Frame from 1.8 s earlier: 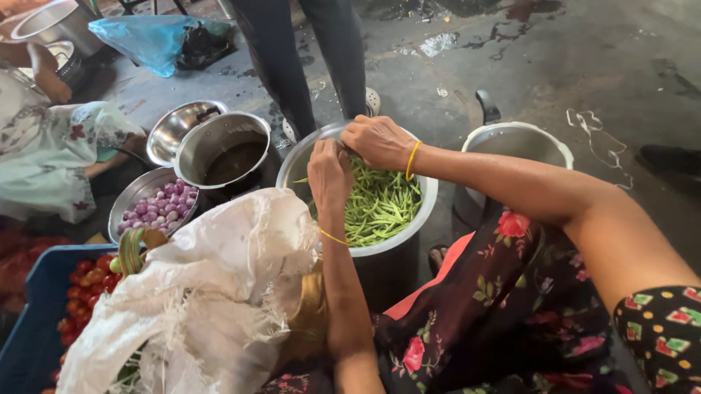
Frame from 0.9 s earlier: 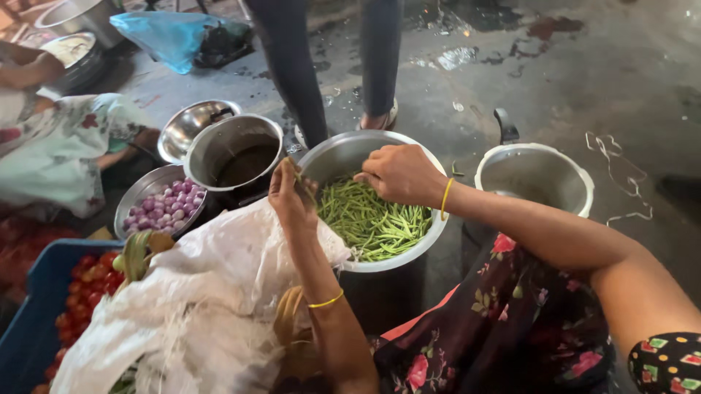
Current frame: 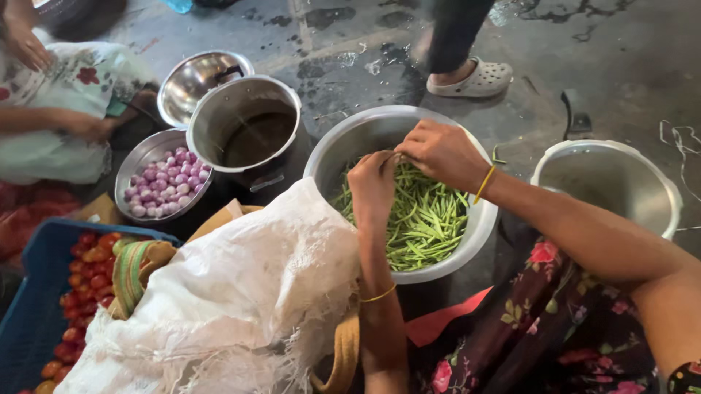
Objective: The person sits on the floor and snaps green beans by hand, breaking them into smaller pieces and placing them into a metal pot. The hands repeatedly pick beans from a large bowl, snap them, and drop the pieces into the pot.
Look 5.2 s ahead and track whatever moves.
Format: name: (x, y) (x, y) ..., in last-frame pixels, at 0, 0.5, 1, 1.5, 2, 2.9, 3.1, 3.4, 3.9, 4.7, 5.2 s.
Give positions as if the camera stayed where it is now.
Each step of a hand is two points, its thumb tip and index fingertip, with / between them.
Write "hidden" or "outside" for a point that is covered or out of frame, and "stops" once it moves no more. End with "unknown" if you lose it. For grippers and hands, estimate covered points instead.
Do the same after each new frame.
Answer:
green bean pods: (392, 158) (388, 151) (369, 166) (391, 163) (391, 185) (397, 164) (395, 168) (386, 168) (395, 165) (380, 178) (368, 162)
left hand: (394, 156)/(393, 151) (381, 151)/(389, 146) (361, 157)/(371, 154) (381, 159)/(387, 163) (377, 159)/(385, 156) (394, 169)/(393, 159) (392, 170)/(391, 163) (384, 169)/(384, 164) (389, 164)/(395, 161) (371, 161)/(379, 159) (363, 166)/(360, 151)
right hand: (406, 161)/(399, 152) (399, 150)/(395, 140) (426, 111)/(416, 113) (399, 165)/(400, 154) (399, 168)/(400, 166) (407, 166)/(403, 159) (404, 174)/(403, 167) (404, 174)/(393, 165) (429, 100)/(418, 102) (398, 171)/(390, 161) (394, 183)/(384, 172)

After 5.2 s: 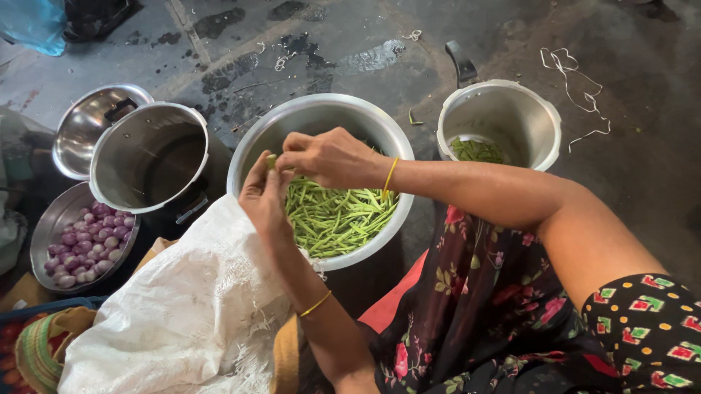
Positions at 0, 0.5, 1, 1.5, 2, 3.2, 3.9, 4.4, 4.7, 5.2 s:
green bean pods: (273, 162) (293, 163) (294, 150) hidden hidden hidden hidden hidden hidden hidden
few green bean pods: hidden hidden hidden hidden hidden (290, 147) (313, 152) stops
left hand: (274, 166)/(267, 153) (292, 162)/(295, 159) (290, 157)/(296, 145) (325, 183)/(302, 167) (378, 221)/(375, 211) (308, 156)/(303, 146) (305, 162)/(302, 153) (309, 155)/(307, 149) (311, 153)/(307, 149) (300, 147)/(305, 138)
right hand: (300, 176)/(286, 168) (306, 163)/(297, 156) (298, 146)/(292, 139) (341, 88)/(336, 104) (345, 156)/(349, 162) (331, 158)/(329, 152) (332, 146)/(332, 144) (324, 149)/(320, 143) (325, 151)/(323, 146) (320, 140)/(310, 135)

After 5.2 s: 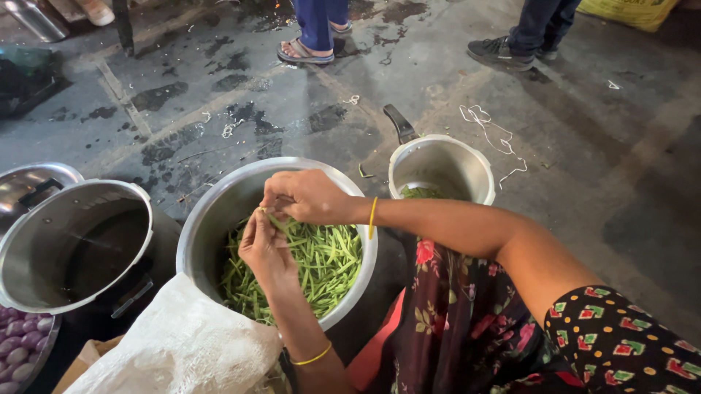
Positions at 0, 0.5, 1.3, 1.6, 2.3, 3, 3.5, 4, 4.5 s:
few green bean pods: (274, 220) (262, 218) (268, 218) (267, 210) (264, 218) (262, 221) (261, 222) (265, 222) (258, 222)
left hand: (259, 214)/(263, 205) (255, 217)/(252, 211) (263, 223)/(261, 218) (260, 212)/(265, 205) (255, 216)/(262, 208) (249, 220)/(261, 211) (249, 223)/(257, 217) (262, 222)/(264, 220) (250, 225)/(257, 219)
right hand: (281, 206)/(271, 202) (274, 219)/(258, 212) (282, 221)/(283, 212) (274, 210)/(275, 201) (287, 183)/(279, 188) (269, 220)/(266, 213) (271, 223)/(258, 213) (282, 221)/(279, 218) (268, 223)/(268, 214)

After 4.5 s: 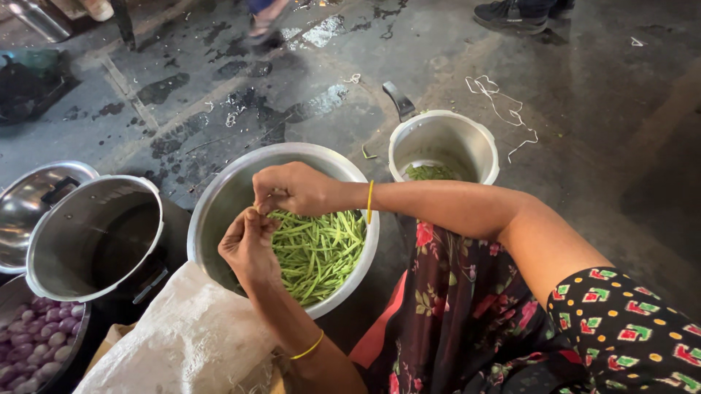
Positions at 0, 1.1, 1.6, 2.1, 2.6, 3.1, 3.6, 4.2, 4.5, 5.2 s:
small bunch of green beans: hidden hidden (276, 219) (268, 216) (271, 205) (280, 224) (245, 237) (269, 201) (270, 207) (269, 200)
left hand: (249, 212)/(256, 206) (354, 266)/(349, 260) (281, 234)/(275, 209) (256, 234)/(261, 216) (273, 208)/(267, 205) (259, 208)/(265, 194) (224, 222)/(226, 217) (264, 212)/(260, 207) (266, 213)/(263, 206) (264, 201)/(266, 194)
right hand: (265, 209)/(264, 201) (271, 176)/(276, 194) (280, 207)/(281, 202) (289, 202)/(289, 198) (282, 207)/(283, 200) (274, 205)/(267, 194) (267, 197)/(271, 186) (279, 202)/(280, 189) (276, 208)/(285, 198) (273, 199)/(274, 192)

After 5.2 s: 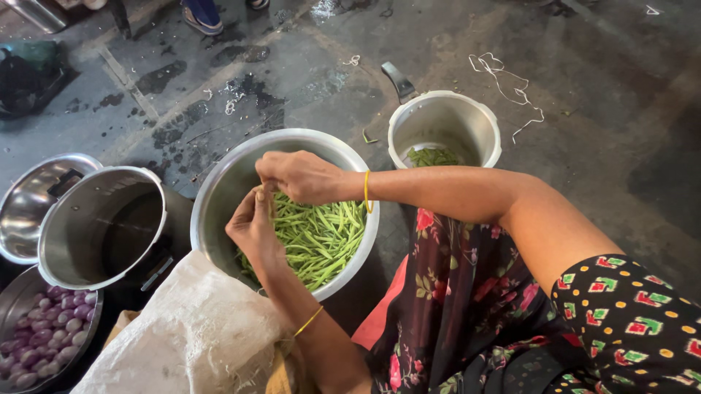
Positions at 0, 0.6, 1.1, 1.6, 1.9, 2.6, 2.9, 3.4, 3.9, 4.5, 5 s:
small bunch of green beans: (266, 188) (266, 199) (267, 208) (262, 210) (239, 223) (269, 192) (270, 193) (256, 183) (265, 205) (269, 210) (245, 205)
left hand: (261, 190)/(263, 182) (253, 192)/(261, 187) (252, 196)/(260, 195) (241, 200)/(254, 191) (221, 213)/(230, 208) (264, 198)/(260, 192) (263, 187)/(265, 180) (256, 185)/(258, 176) (249, 194)/(260, 185) (252, 196)/(263, 187) (237, 209)/(242, 201)
right hand: (270, 187)/(270, 180) (275, 167)/(267, 165) (262, 190)/(262, 180) (267, 206)/(256, 195) (260, 205)/(266, 194) (274, 198)/(274, 185) (270, 182)/(273, 178) (254, 170)/(261, 175) (269, 159)/(266, 173) (263, 191)/(262, 181) (269, 230)/(267, 224)

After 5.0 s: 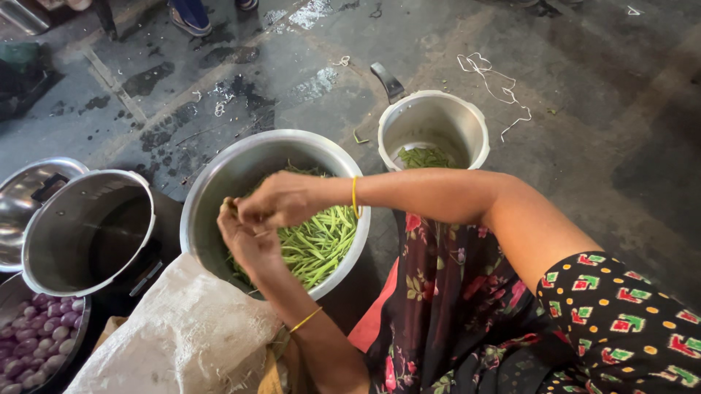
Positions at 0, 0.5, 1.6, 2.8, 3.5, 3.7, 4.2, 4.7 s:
small bunch of green beans: (234, 207) (246, 202) (251, 198) (257, 205) (252, 199) (258, 200) (246, 189) (243, 188)
left hand: (227, 211)/(232, 203) (242, 206)/(227, 190) (237, 207)/(231, 197) (263, 212)/(253, 190) (257, 203)/(255, 195) (253, 201)/(253, 193) (239, 192)/(248, 180) (239, 194)/(244, 182)
right hand: (259, 231)/(256, 225) (259, 205)/(246, 194) (249, 207)/(259, 206) (259, 204)/(278, 209) (275, 194)/(277, 190) (274, 196)/(270, 191) (247, 181)/(251, 176) (255, 173)/(245, 180)

